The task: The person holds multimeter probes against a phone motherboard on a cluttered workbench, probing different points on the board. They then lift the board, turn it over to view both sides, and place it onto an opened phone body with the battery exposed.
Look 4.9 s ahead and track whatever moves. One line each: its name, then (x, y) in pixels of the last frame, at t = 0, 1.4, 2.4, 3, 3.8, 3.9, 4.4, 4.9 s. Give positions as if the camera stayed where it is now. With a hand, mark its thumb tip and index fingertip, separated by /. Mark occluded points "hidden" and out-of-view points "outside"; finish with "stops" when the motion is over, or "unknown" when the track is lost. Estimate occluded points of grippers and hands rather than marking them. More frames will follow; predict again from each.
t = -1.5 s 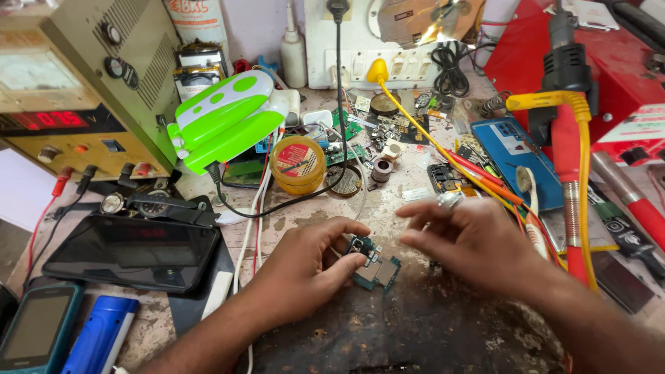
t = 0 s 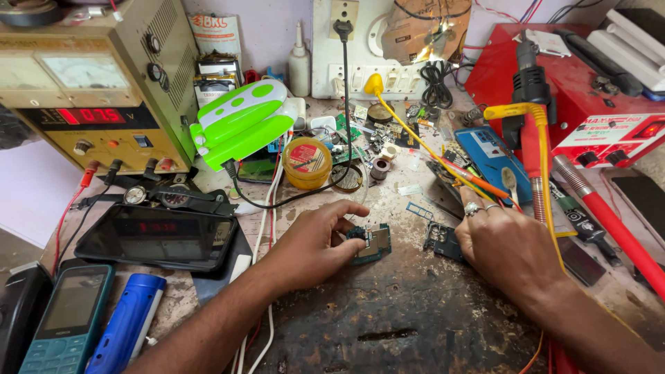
blue phone motherboard: (369, 243) (373, 209) (363, 210) (373, 207) (375, 196) stops
left hand: (359, 244)/(363, 211) (360, 205)/(353, 181) (352, 208)/(347, 179) (350, 204)/(346, 183) (363, 207)/(362, 194) (362, 212)/(363, 198) (360, 219)/(360, 204) (350, 231)/(360, 202)
right hand: (463, 222)/(478, 219) (376, 227)/(376, 210) (367, 230)/(367, 211) (384, 215)/(379, 203) (392, 206)/(390, 201) (391, 207)/(389, 203) stops

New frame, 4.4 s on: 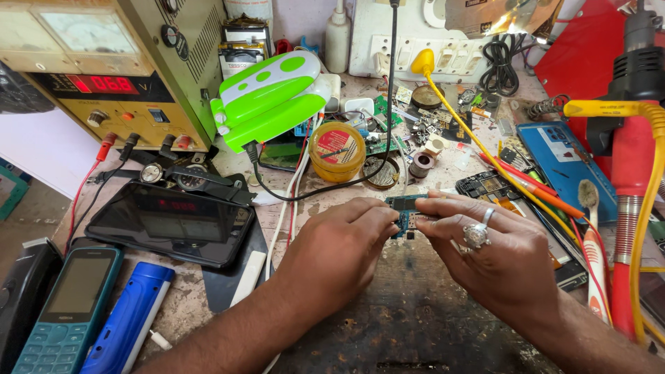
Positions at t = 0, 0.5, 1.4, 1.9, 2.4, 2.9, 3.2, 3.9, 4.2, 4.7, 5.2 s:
blue phone motherboard: (407, 215) (409, 215) (410, 218) (408, 221) (405, 225) (406, 225) (407, 228) (411, 218) (425, 200) (398, 194) (393, 223)
black camera module with connector: hidden hidden hidden hidden hidden hidden hidden (384, 224) (388, 277) stops
left hand: (389, 237)/(391, 218) (375, 250)/(391, 215) (378, 243)/(391, 217) (379, 215)/(374, 209) (394, 233)/(393, 216) (387, 245)/(389, 227) (390, 248)/(391, 229) (383, 220)/(380, 214) (390, 248)/(387, 243) (393, 225)/(384, 185) (388, 234)/(390, 194)
right hand: (428, 230)/(424, 225) (427, 231)/(425, 226) (427, 229)/(425, 225) (430, 229)/(431, 223) (429, 237)/(427, 233) (424, 240)/(424, 237) (426, 241)/(422, 237) (440, 228)/(439, 223) (450, 208)/(454, 203) (422, 234)/(420, 217) (503, 177)/(506, 167)

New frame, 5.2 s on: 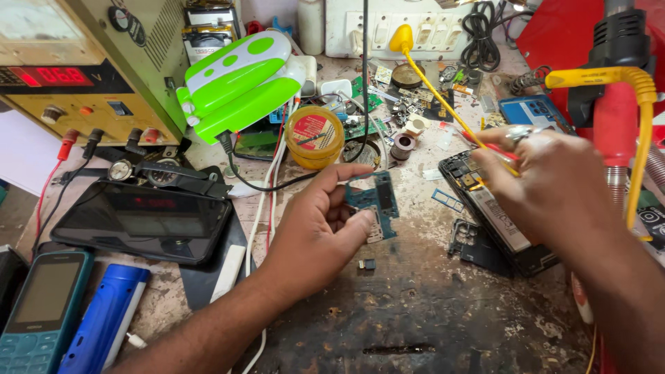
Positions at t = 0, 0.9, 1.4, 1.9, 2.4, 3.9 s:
blue phone motherboard: (374, 207) (397, 202) (395, 185) (392, 185) (383, 197) (380, 203)
left hand: (370, 218)/(371, 177) (382, 219)/(388, 172) (384, 210)/(384, 176) (378, 205)/(382, 172) (380, 207)/(385, 192) (387, 219)/(396, 187)
right hand: (485, 154)/(488, 143) (420, 215)/(417, 194) (433, 197)/(417, 164) (434, 200)/(418, 166) (424, 219)/(408, 175) (422, 231)/(410, 178)

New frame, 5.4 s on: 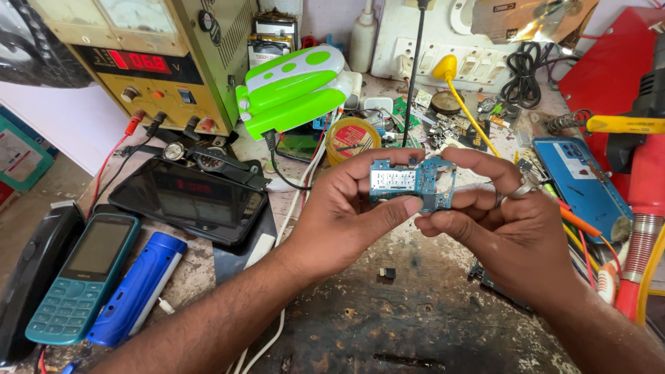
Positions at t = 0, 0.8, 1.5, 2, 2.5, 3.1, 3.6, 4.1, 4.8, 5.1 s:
blue phone motherboard: (412, 184) (388, 190) (383, 192) (399, 205) (400, 211) (405, 219) (406, 227) (362, 164) (362, 170) (373, 185)
black camera module with connector: (387, 274) (387, 274) (410, 237) (426, 212) (424, 213) hidden hidden hidden hidden hidden
left hand: (414, 206)/(419, 159) (402, 190)/(399, 180) (383, 196)/(399, 166) (411, 224)/(411, 189) (414, 222)/(416, 203) (417, 227)/(423, 210) (410, 235)/(419, 218) (376, 168)/(377, 149) (366, 169)/(366, 153) (374, 184)/(377, 164)
right hand: (442, 220)/(437, 202) (426, 231)/(420, 219) (417, 265)/(412, 256) (445, 222)/(441, 206) (439, 228)/(440, 215) (446, 228)/(449, 213) (447, 239)/(449, 225) (405, 243)/(395, 224) (416, 238)/(400, 221) (401, 248)/(395, 234)

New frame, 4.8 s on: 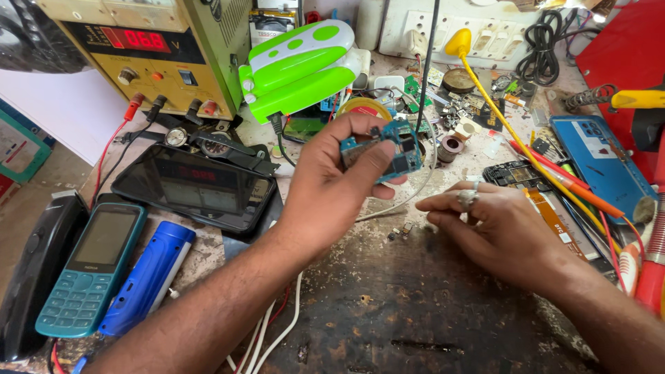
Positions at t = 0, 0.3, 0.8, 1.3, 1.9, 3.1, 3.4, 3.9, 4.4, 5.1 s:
blue phone motherboard: (382, 152) (392, 168) (398, 180) (381, 143) (433, 175) (423, 181) (427, 195) (421, 204) stops
tiny black camera module: (405, 232) (407, 232) (491, 162) (479, 171) (482, 170) (465, 189) (460, 193) (446, 201) hidden hidden
left hand: (387, 151)/(386, 134) (394, 166)/(396, 145) (398, 183)/(402, 160) (376, 151)/(390, 123) (400, 188)/(404, 187) (417, 196)/(411, 178) (427, 213)/(437, 171) (434, 211)/(441, 189) (438, 214)/(438, 193) (437, 211)/(440, 195)
right hand: (435, 222)/(418, 204) (420, 232)/(414, 219) (502, 169)/(500, 153) (488, 182)/(485, 164) (494, 180)/(491, 164) (479, 198)/(477, 187) (473, 203)/(472, 188) (467, 209)/(463, 198) (458, 210)/(455, 204) (464, 218)/(466, 195)

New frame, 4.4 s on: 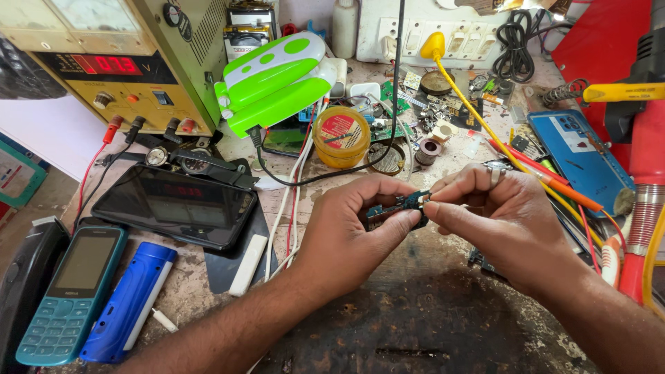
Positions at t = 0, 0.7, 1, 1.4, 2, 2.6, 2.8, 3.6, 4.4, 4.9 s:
blue phone motherboard: (398, 210) (393, 211) (398, 212) (403, 212) (405, 211) (368, 177) (381, 191) (364, 174) (385, 186) (392, 192)
tiny black camera module: (372, 244) (372, 244) (372, 244) (372, 244) (372, 244) (372, 244) hidden hidden (425, 199) (420, 200)
left hand: (414, 219)/(414, 198) (411, 216)/(413, 201) (416, 220)/(422, 202) (423, 224)/(425, 202) (415, 220)/(415, 201) (380, 172)/(374, 160) (380, 179)/(376, 162) (368, 189)/(357, 176) (393, 202)/(397, 179) (401, 214)/(413, 171)
right hand: (436, 213)/(434, 208) (442, 221)/(443, 198) (445, 218)/(444, 188) (447, 215)/(445, 181) (444, 224)/(445, 196) (389, 256)/(371, 232) (386, 256)/(380, 243) (420, 232)/(422, 225) (439, 210)/(433, 194) (436, 210)/(432, 195)

